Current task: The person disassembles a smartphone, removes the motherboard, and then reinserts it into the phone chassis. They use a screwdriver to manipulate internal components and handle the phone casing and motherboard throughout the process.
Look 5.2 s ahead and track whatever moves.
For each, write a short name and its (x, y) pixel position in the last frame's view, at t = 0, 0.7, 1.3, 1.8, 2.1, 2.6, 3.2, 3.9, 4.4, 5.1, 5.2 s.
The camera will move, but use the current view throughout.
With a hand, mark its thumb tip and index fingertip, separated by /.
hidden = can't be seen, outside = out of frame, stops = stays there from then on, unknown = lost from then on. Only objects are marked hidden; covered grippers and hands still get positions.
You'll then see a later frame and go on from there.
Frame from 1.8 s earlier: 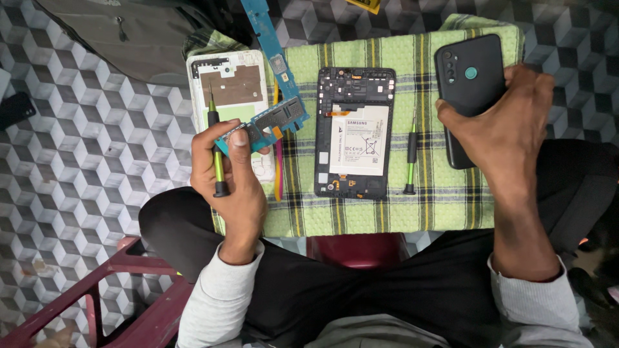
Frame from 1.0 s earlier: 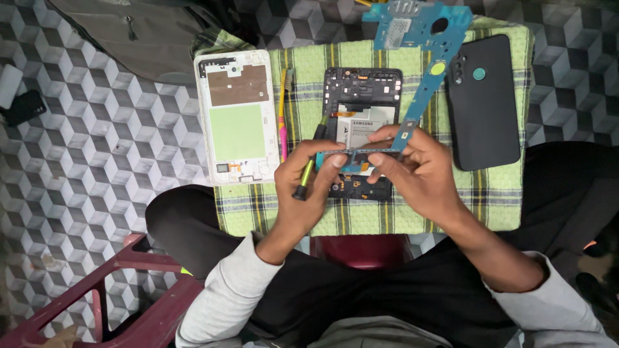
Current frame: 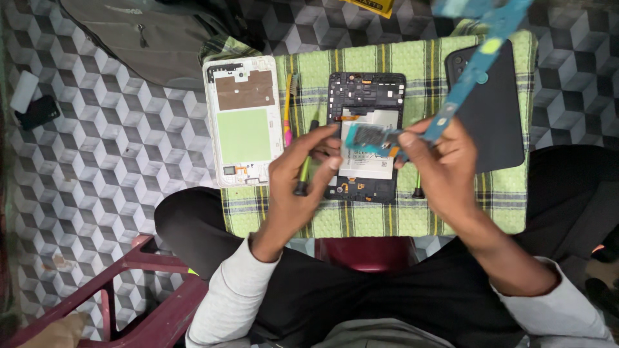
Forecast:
blue C-shaped motherboard: (464, 85) (441, 105) (450, 121) (475, 173) (470, 171) (455, 135) (454, 119) (453, 136) (464, 149) (521, 87) (514, 85)
green and black screwdriver: (309, 157) (315, 161) (326, 171) (330, 172) (328, 170) (330, 174) (332, 171) (326, 174) (331, 177) (304, 151) (309, 144)
left hand: (339, 160)/(335, 129) (345, 161)/(347, 143) (353, 172)/(357, 162) (361, 184)/(357, 174) (361, 182)/(354, 173) (354, 180)/(357, 174) (357, 177)/(360, 167) (352, 179)/(356, 170) (358, 184)/(360, 174) (292, 160)/(309, 119) (295, 156)/(316, 120)
right hand: (405, 137)/(408, 133) (385, 161)/(390, 155) (376, 172)/(372, 165) (372, 189)/(371, 178) (370, 186)/(371, 176) (380, 177)/(375, 175) (369, 176)/(371, 168) (378, 183)/(373, 176) (380, 184)/(378, 182) (422, 137)/(422, 130) (421, 138)/(418, 132)

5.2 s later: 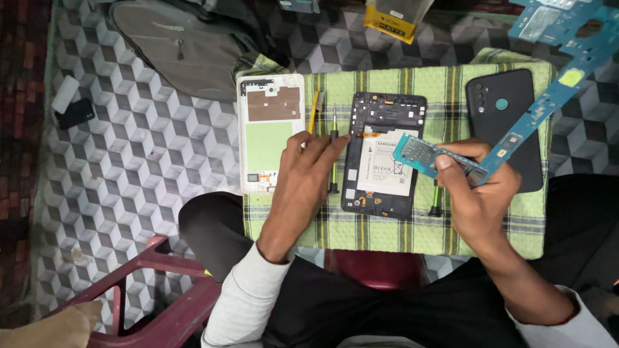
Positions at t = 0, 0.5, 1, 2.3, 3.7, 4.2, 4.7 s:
blue C-shaped motherboard: (537, 113) (495, 112) (447, 123) (379, 83) (481, 106) stops
green and black screwdriver: (334, 157) (334, 147) (335, 138) (335, 138) (325, 136) (305, 125) (305, 126)
left hand: (319, 167)/(343, 134) (322, 156)/(333, 126) (361, 170)/(370, 157) (326, 152)/(332, 145) (324, 156)/(327, 135) (306, 144)/(304, 125) (311, 138)/(308, 128)
right hand: (443, 158)/(440, 151) (421, 164)/(417, 155) (401, 172)/(387, 166) (424, 151)/(426, 133) (465, 137)/(452, 127) stops

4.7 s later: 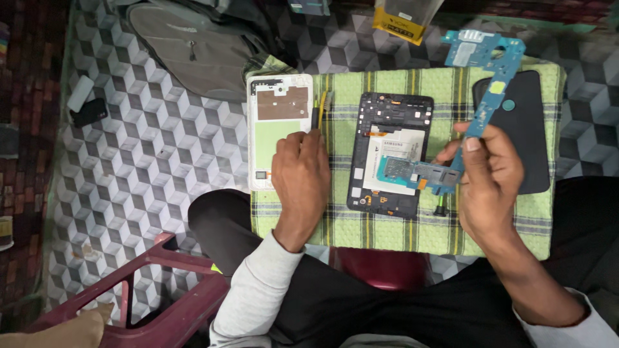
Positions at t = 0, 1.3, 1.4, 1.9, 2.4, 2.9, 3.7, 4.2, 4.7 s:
blue C-shaped motherboard: (486, 110) (426, 150) (425, 150) (425, 153) (425, 150) (424, 153) (425, 151) (420, 141) (434, 198)
left hand: (319, 139)/(317, 130) (360, 189)/(359, 177) (360, 190)/(360, 177) (356, 192)/(358, 175) (357, 196)/(359, 176) (357, 196)/(357, 179) (369, 220)/(372, 188) (370, 221)/(370, 188) (321, 179)/(322, 164)
right hand: (469, 140)/(455, 129) (415, 184)/(435, 145) (416, 186)/(435, 146) (414, 183)/(432, 147) (416, 183)/(432, 148) (416, 188)/(433, 154) (416, 187)/(432, 166) (419, 183)/(421, 165) (455, 180)/(461, 182)

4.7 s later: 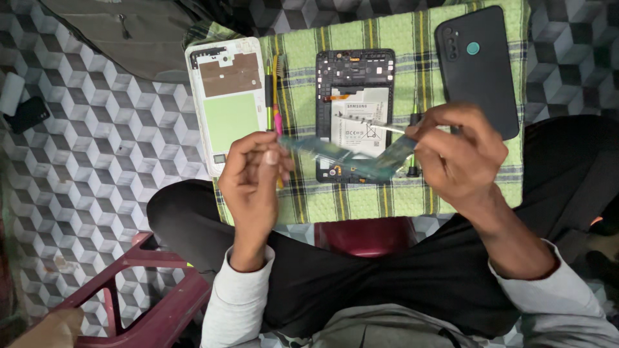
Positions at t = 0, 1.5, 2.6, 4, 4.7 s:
blue C-shaped motherboard: (395, 155) (385, 120) (342, 125) (326, 129) (325, 126)
left hand: (273, 151)/(273, 134) (316, 177)/(319, 158) (340, 172)/(337, 151) (324, 171)/(317, 140) (322, 170)/(316, 142)
right hand: (414, 132)/(420, 132) (405, 116)/(407, 110) (362, 163)/(355, 115) (412, 97)/(413, 60) (395, 91)/(389, 69)

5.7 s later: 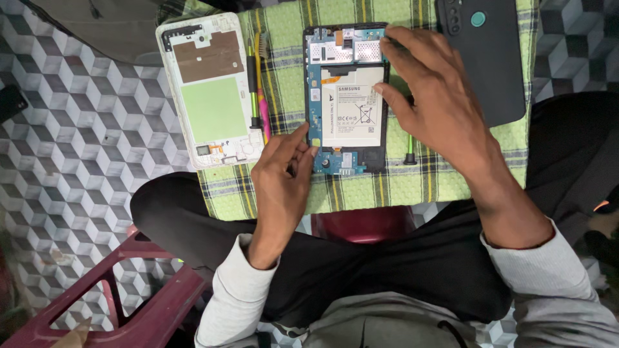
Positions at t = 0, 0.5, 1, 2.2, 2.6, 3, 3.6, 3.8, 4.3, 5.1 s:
left hand: (315, 152)/(306, 123) (314, 155)/(309, 124) (333, 182)/(313, 123) (331, 180)/(315, 128) (332, 180)/(315, 129) (333, 182)/(317, 131) (334, 177)/(316, 130) (333, 176)/(316, 129) (339, 178)/(321, 128) (315, 175)/(313, 134)
right hand: (380, 89)/(386, 45) (378, 94)/(386, 45) (373, 104)/(388, 44) (374, 102)/(388, 47) (365, 152)/(393, 50) (366, 183)/(390, 58) (364, 181)/(387, 62) (363, 181)/(386, 63) (363, 177)/(385, 64) (372, 176)/(385, 65)

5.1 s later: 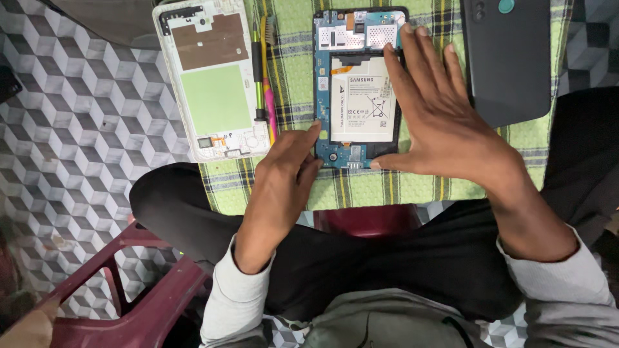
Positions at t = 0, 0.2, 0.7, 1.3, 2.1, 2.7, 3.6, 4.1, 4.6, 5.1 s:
left hand: (320, 166)/(318, 123) (320, 163)/(321, 122) (321, 160)/(319, 115) (324, 159)/(320, 115) (319, 157)/(319, 105) stops
right hand: (379, 168)/(396, 49) (378, 167)/(395, 49) (373, 166)/(396, 40) (372, 163)/(394, 40) (364, 166)/(377, 35) (324, 129)/(317, 52) (324, 123)/(347, 19) (329, 120)/(358, 21) (333, 113)/(374, 18) (339, 96)/(383, 17)

